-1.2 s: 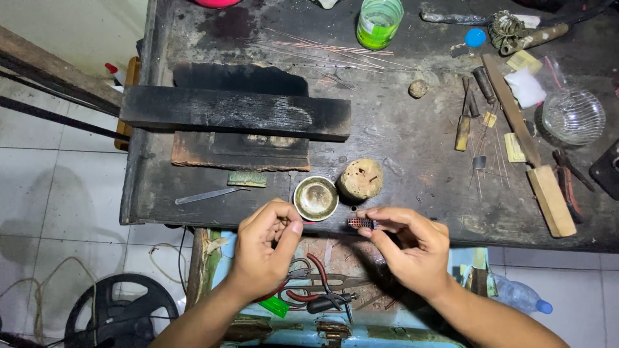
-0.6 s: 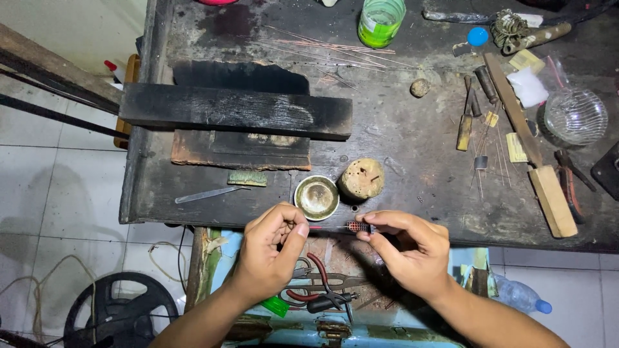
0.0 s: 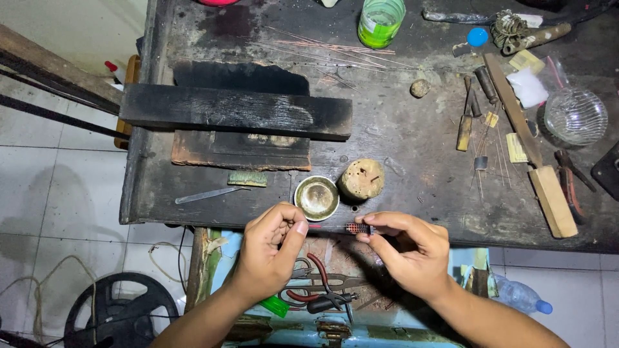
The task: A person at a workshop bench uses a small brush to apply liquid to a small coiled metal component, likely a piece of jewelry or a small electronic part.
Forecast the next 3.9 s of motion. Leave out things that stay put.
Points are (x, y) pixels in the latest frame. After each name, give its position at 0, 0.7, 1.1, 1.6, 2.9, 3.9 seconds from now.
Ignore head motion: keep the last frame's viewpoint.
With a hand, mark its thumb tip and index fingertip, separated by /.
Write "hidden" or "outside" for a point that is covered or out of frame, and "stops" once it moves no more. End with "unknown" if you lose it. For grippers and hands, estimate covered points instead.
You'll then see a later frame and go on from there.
small red-handled brush: (317, 226) (318, 226) (317, 227) (318, 228) (304, 204) (317, 225)
left hand: (303, 224)/(303, 235) (303, 223)/(304, 234) (302, 224)/(304, 233) (302, 224)/(303, 233) (291, 209)/(292, 211) (302, 227)/(305, 225)

